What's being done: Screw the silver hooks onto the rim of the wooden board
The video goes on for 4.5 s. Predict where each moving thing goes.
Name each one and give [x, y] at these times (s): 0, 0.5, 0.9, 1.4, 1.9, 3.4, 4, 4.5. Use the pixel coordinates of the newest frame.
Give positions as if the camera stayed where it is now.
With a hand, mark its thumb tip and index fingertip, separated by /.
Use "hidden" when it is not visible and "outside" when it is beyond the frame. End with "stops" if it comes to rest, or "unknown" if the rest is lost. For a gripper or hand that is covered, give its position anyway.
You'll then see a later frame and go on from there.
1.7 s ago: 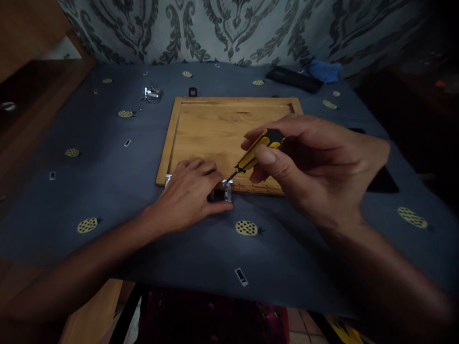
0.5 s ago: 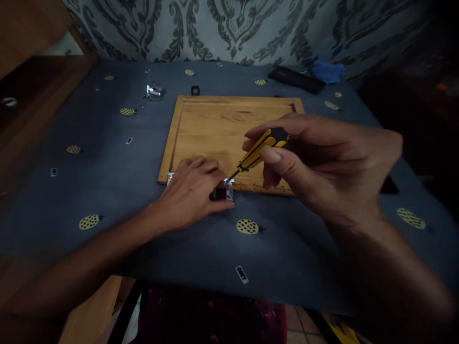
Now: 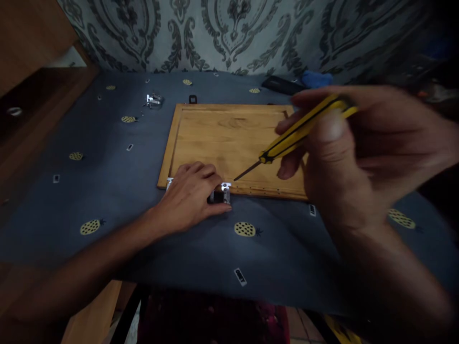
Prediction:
yellow and black screwdriver: [296, 137] [254, 155] [250, 157] [252, 157] [257, 157] [259, 157] [259, 132] [247, 145]
right hand: [303, 115]/[284, 99] [252, 148]/[246, 134] [245, 153]/[241, 142] [239, 157]/[239, 141] [234, 154]/[265, 155] [242, 153]/[257, 153] [266, 117]/[274, 122] [253, 138]/[258, 139]

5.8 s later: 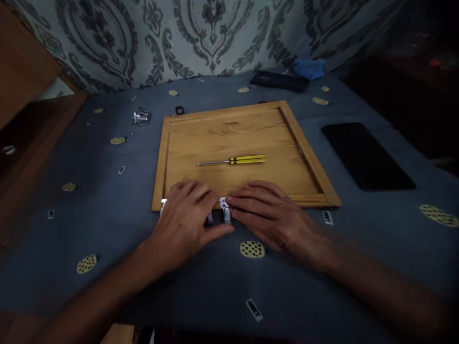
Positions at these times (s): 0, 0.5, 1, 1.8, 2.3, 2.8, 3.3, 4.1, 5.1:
left hand: [232, 227]/[218, 206] [230, 225]/[221, 207] [232, 225]/[221, 205] [128, 133]/[123, 127] [126, 134]/[120, 129] [132, 137]/[126, 131] [137, 140]/[132, 134] [130, 141]/[134, 144] [225, 197]/[219, 205]

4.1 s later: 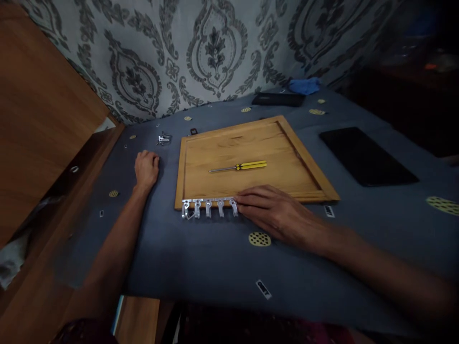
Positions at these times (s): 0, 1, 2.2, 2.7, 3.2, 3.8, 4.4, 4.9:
yellow and black screwdriver: [240, 167] [240, 167] [240, 167] [240, 167] [240, 167] [240, 167] [253, 161] [247, 174]
left hand: [157, 158]/[160, 160] [233, 195]/[229, 201] [236, 198]/[232, 199] [246, 225]/[233, 199] [243, 220]/[230, 203] stops
right hand: [245, 212]/[232, 210] [248, 211]/[235, 209] [247, 213]/[236, 214] [245, 213]/[234, 212] [245, 214]/[231, 211] [253, 170]/[250, 169] [265, 149]/[262, 153] [255, 168]/[252, 167]

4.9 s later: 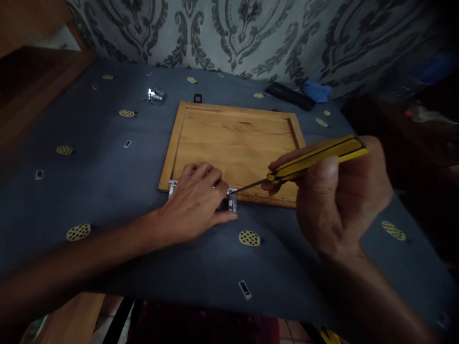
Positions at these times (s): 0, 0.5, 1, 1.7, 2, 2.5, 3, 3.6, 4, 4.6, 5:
yellow and black screwdriver: [300, 167] [290, 169] [284, 167] [272, 168] [301, 173] [296, 173] [285, 172] [283, 172] [299, 168] [288, 173] [282, 171]
right hand: [312, 160]/[302, 159] [299, 163]/[282, 163] [271, 170]/[285, 159] [253, 168]/[256, 166] [278, 168]/[283, 171] [273, 170]/[281, 174] [265, 175]/[276, 153] [271, 176]/[277, 152] [281, 167]/[282, 157] [266, 177]/[276, 166] [268, 178]/[274, 156]

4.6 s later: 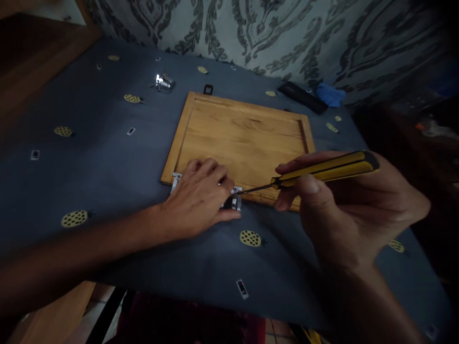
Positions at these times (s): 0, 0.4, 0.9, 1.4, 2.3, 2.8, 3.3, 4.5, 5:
yellow and black screwdriver: [311, 174] [305, 171] [320, 174] [310, 174] [322, 170] [308, 174] [303, 170] [320, 166] [308, 170]
right hand: [283, 176]/[297, 165] [287, 178]/[299, 154] [290, 175]/[311, 160] [281, 177]/[305, 168] [295, 170]/[301, 167] [281, 172]/[287, 173] [274, 173]/[280, 162] [281, 170]/[289, 165] [267, 175]/[278, 171]

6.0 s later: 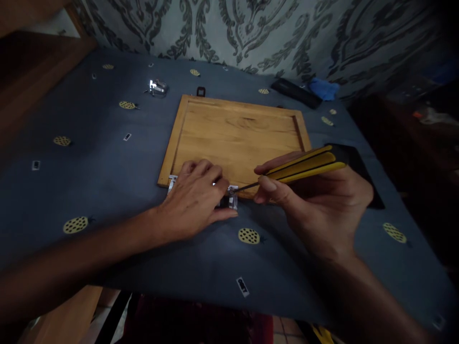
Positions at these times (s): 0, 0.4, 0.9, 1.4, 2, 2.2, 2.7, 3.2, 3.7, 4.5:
yellow and black screwdriver: [290, 171] [297, 165] [294, 165] [296, 161] [293, 162] [293, 163] [287, 167] [274, 156] [305, 161] [296, 163]
right hand: [252, 179]/[267, 173] [261, 170]/[274, 168] [254, 173]/[269, 168] [264, 169]/[266, 159] [259, 171]/[265, 162] [255, 174]/[267, 166] [261, 177]/[263, 172] [255, 166]/[257, 147] [277, 157]/[286, 166] [265, 164]/[275, 164]

